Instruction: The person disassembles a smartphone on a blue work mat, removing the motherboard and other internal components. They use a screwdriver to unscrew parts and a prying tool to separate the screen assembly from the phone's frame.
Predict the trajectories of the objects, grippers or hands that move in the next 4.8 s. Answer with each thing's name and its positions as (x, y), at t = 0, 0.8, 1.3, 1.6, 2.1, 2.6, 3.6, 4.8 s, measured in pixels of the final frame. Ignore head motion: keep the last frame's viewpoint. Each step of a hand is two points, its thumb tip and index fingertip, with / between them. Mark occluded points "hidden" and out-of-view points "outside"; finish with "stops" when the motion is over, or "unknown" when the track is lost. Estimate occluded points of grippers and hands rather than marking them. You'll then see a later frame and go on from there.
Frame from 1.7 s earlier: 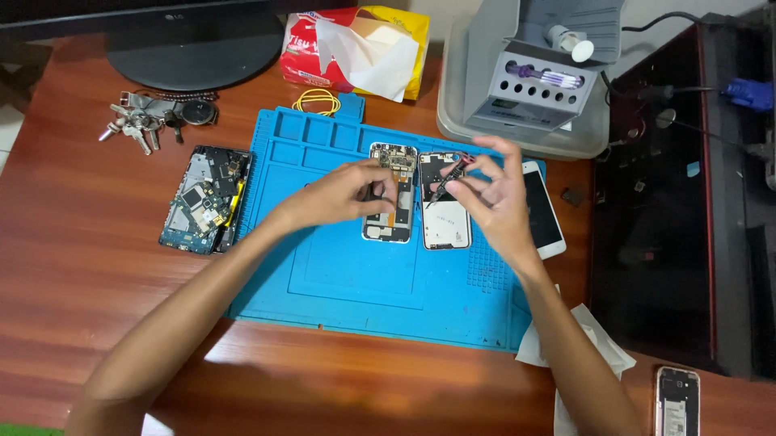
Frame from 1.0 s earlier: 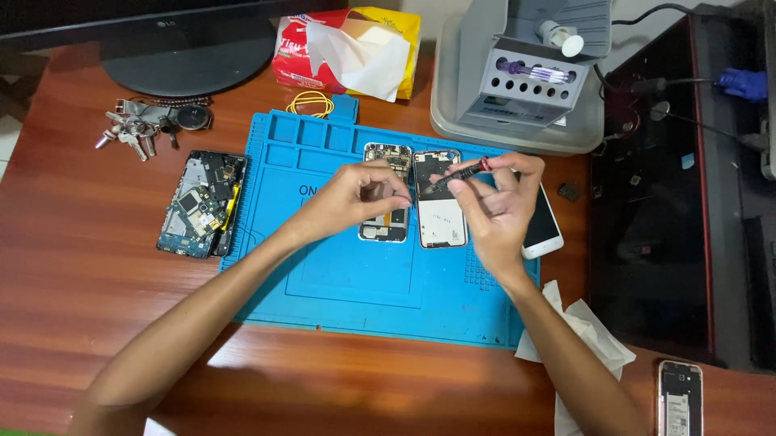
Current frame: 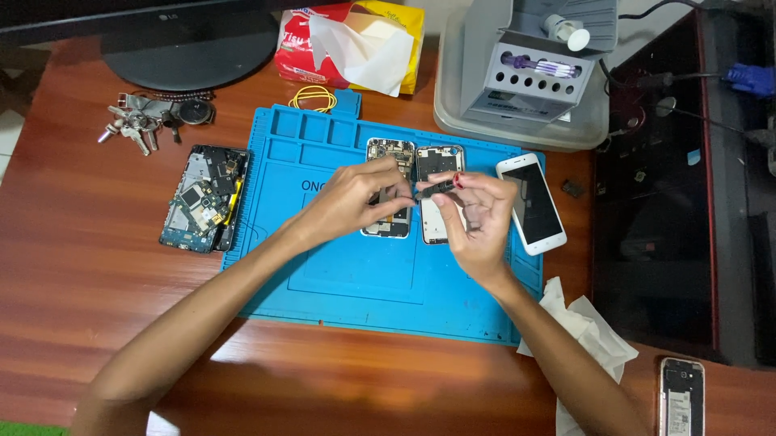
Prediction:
black precision screwdriver with red cap: (436, 189) (419, 210) (414, 215) (416, 218) (416, 218) (417, 214) (431, 211) (439, 195)
left hand: (409, 204)/(406, 198) (386, 220)/(382, 206) (385, 219)/(381, 207) (385, 220)/(382, 209) (385, 219)/(383, 207) (389, 218)/(382, 207) (393, 185)/(386, 191) (406, 211)/(406, 208)
right hand: (437, 194)/(462, 177) (417, 216)/(424, 203) (419, 214)/(417, 210) (410, 222)/(422, 214) (409, 222)/(423, 218) (413, 220)/(425, 215) (423, 220)/(441, 197) (441, 200)/(473, 183)

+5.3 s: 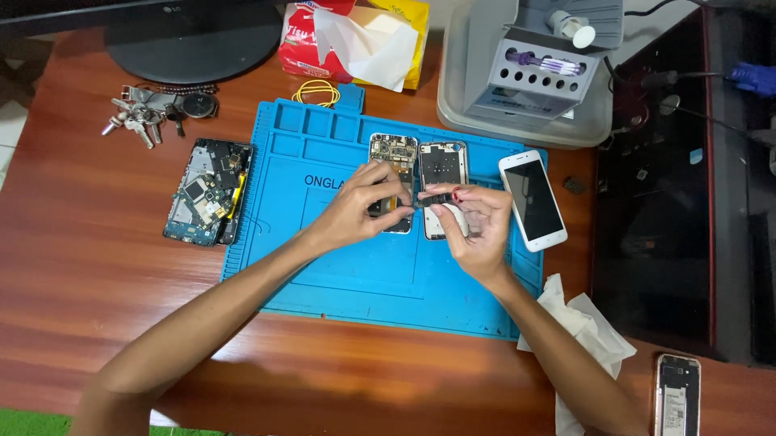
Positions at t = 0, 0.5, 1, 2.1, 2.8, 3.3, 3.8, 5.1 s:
black precision screwdriver with red cap: (435, 200) (437, 200) (420, 218) (423, 220) (417, 224) (415, 228) (414, 229) (450, 180)
left hand: (410, 209)/(410, 207) (410, 210)/(410, 206) (358, 162)/(377, 140) (366, 164)/(383, 148) (367, 164)/(383, 149) (369, 166)/(383, 151) (368, 167)/(383, 150) (400, 193)/(408, 185)
right hand: (435, 205)/(461, 193) (439, 204)/(460, 192) (420, 224)/(426, 213) (417, 223)/(424, 213) (410, 230)/(421, 223) (406, 232)/(419, 227) (408, 232)/(421, 222) (449, 186)/(451, 170)

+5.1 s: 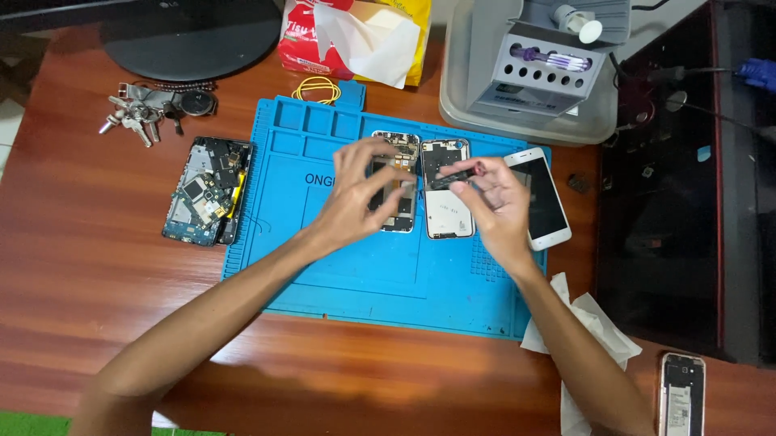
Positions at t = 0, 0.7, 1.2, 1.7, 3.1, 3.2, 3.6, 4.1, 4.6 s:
black precision screwdriver with red cap: (453, 178) (447, 182) (445, 185) (442, 184) (375, 207) stops
left hand: (402, 191)/(411, 183) (407, 193)/(406, 190) (405, 189)/(407, 186) (404, 187)/(405, 184) (347, 132)/(371, 130) stops
right hand: (453, 183)/(455, 167) (448, 187)/(452, 172) (445, 189)/(450, 176) (440, 188)/(448, 176) (367, 214)/(373, 203) (366, 217)/(380, 202) (365, 212)/(365, 204) (367, 211)/(374, 201) (365, 215)/(374, 205)

